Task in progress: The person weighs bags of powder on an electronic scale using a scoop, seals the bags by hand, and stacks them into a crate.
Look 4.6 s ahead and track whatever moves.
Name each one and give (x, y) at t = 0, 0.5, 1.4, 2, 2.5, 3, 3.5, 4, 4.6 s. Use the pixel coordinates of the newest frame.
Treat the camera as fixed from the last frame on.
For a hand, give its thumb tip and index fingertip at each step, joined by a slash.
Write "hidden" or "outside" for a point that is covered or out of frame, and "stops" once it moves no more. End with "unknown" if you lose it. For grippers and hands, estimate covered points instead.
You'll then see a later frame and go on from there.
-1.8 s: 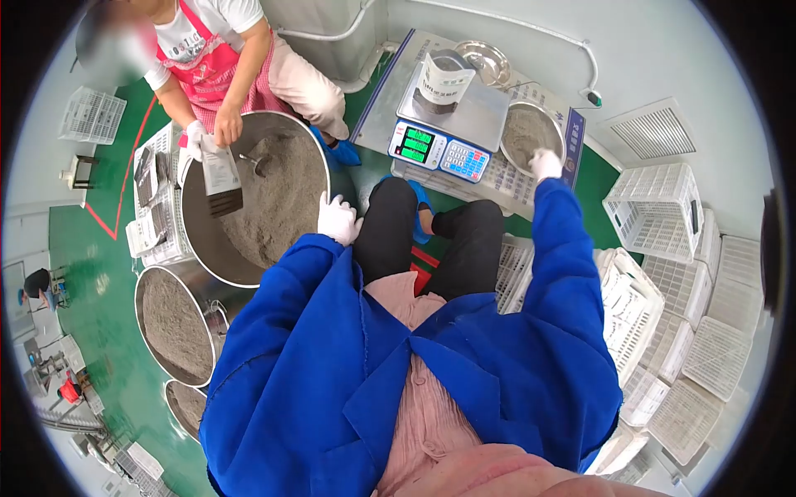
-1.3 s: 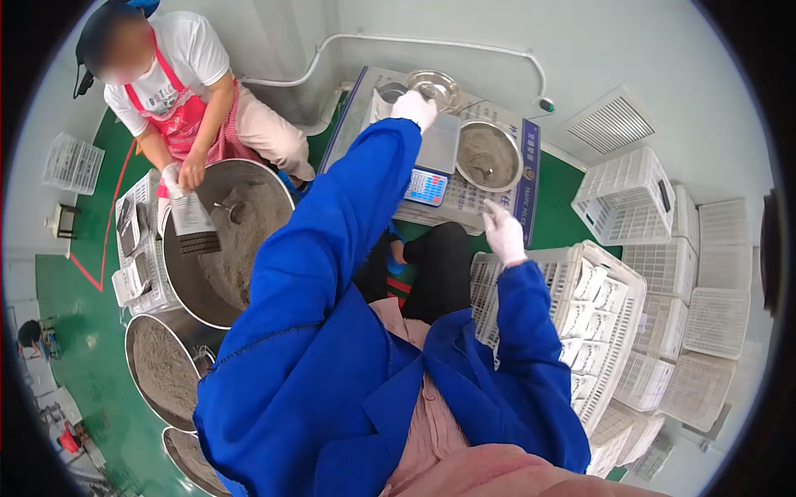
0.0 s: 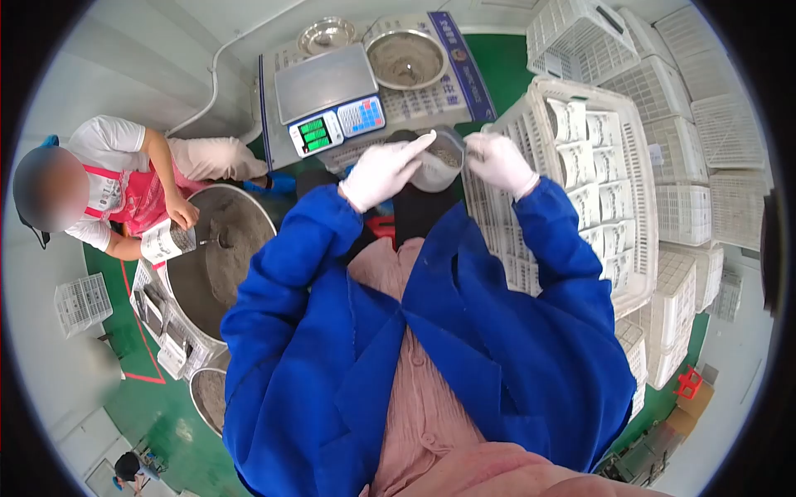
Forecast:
white printed powder pouch: (435, 162) (442, 173) (450, 177) (631, 104) (594, 130) (595, 119) (597, 126) stops
left hand: (419, 169)/(428, 146) (417, 177)/(425, 167) (454, 169)/(459, 163) (404, 155)/(400, 156) (418, 201)/(413, 202) (431, 205)/(428, 207) (373, 136)/(348, 116) (304, 99)/(275, 97) (351, 45)/(371, 49)
right hand: (470, 158)/(464, 151) (485, 168)/(478, 159) (466, 174)/(473, 171) (665, 110)/(662, 107) (589, 134)/(610, 132) (597, 116)/(616, 122) (563, 93)/(584, 84) (526, 104)/(542, 84) (526, 102)/(540, 84)

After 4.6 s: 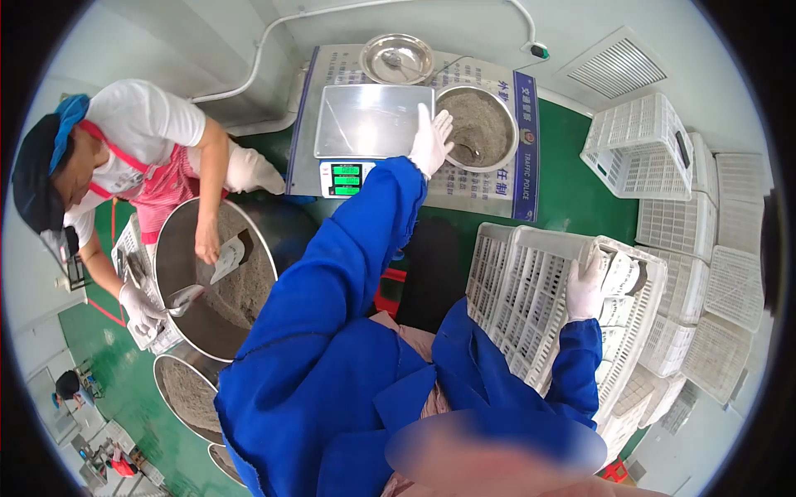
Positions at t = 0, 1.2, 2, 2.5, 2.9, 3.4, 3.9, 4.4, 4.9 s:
metal scoop: (469, 145) (469, 145) (469, 145) (469, 145) (469, 145) (469, 145) (469, 145) (466, 145) (474, 128)
left hand: (427, 108)/(446, 113) (380, 273)/(392, 273) (400, 276)/(402, 276) (401, 269)/(406, 272) (400, 272)/(405, 274) (380, 266)/(392, 283) (325, 260)/(356, 258) (325, 250)/(357, 248) (328, 249)/(360, 248)
right hand: (576, 262)/(599, 247) (470, 267)/(480, 258) (463, 240)/(479, 230) (474, 283)/(473, 284) (471, 288)/(470, 290) (471, 284)/(471, 285) (482, 185)/(500, 174) (470, 144)/(470, 140) (486, 129)/(485, 122)

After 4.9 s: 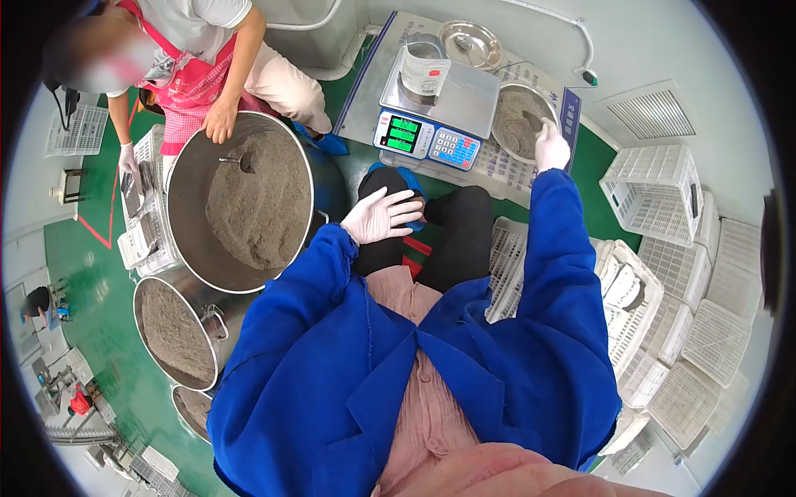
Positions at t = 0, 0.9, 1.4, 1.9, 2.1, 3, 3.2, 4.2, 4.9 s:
metal scoop: (534, 121) (423, 42) (470, 40) (528, 138) stops
white printed powder pouch: (423, 71) (423, 71) (423, 71) (423, 71) (423, 71) (505, 247) (512, 252) (508, 282) (516, 290)
left hand: (385, 186)/(413, 194) (377, 187)/(407, 193) (379, 190)/(408, 196) (399, 182)/(418, 189) (429, 128)/(423, 118) (487, 265)/(489, 261) (496, 272)/(499, 267) (508, 287)/(518, 283) (516, 287)/(522, 283)
right hand: (546, 124)/(545, 118) (437, 22)/(437, 34) (518, 40)/(501, 42) (539, 123)/(537, 128) (524, 134)/(526, 133) (585, 250)/(596, 230) (556, 282)/(560, 257) (531, 297)/(533, 289) (537, 307)/(540, 308)

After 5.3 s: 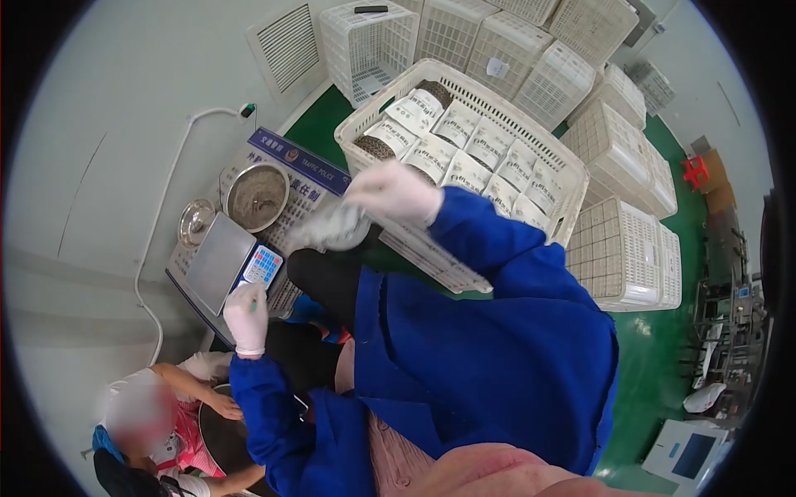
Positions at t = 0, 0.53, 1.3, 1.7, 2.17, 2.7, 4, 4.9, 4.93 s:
white printed powder pouch: (332, 227) (449, 103) (447, 129) stops
left hand: (262, 289)/(263, 287) (318, 296)/(318, 295) (329, 304)/(332, 305) (328, 316)/(328, 314) (332, 317)/(334, 315) stops
right hand: (353, 202)/(354, 202) (418, 76)/(423, 77) (443, 121)/(450, 102) (422, 108)/(430, 92) (308, 270)/(292, 247) (324, 281)/(313, 259) (322, 283)/(315, 265) (314, 283)/(305, 267) (315, 283)/(305, 268)

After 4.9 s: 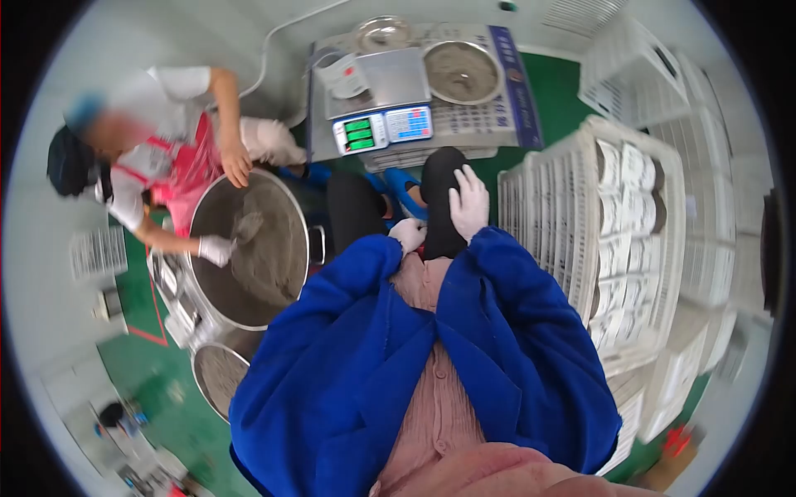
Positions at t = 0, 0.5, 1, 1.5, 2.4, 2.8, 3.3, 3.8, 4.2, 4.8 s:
metal scoop: (463, 82) (463, 82) (463, 82) (461, 70) (435, 40) (323, 46) (403, 27) (472, 86) (480, 87) (377, 33)
right hand: (453, 190)/(460, 171) (447, 189)/(452, 169) (470, 95)/(482, 81) (464, 60)/(468, 62) (475, 27)/(459, 32) (330, 24)/(331, 28) (432, 5)/(422, 10) (476, 70)/(475, 74) (513, 83)/(501, 83) (407, 1)/(397, 10)

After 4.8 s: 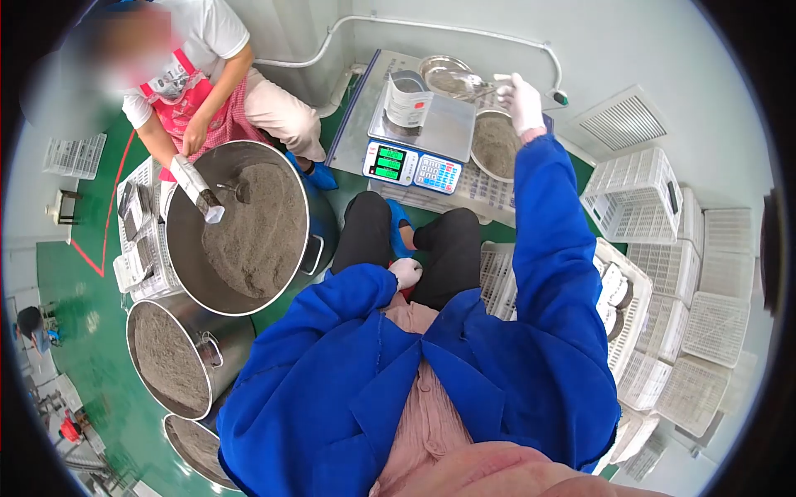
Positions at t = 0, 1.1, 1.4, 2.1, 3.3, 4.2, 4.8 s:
metal scoop: (465, 86) (497, 163) (504, 164) stops
white printed powder pouch: (407, 103) (407, 103) (403, 93) (491, 247) (494, 275) (492, 274) (515, 298)
left hand: (421, 270)/(420, 270) (430, 201)/(425, 185) (449, 95)/(425, 82) (482, 254)/(486, 250) (490, 280)/(498, 277) (495, 281)/(499, 277) (519, 291)/(522, 290)
right hand: (513, 76)/(498, 78) (504, 163)/(505, 165) (513, 167)/(519, 156) (580, 221)/(590, 208) (534, 297)/(535, 283) (531, 305)/(533, 300) (555, 348)/(557, 349)

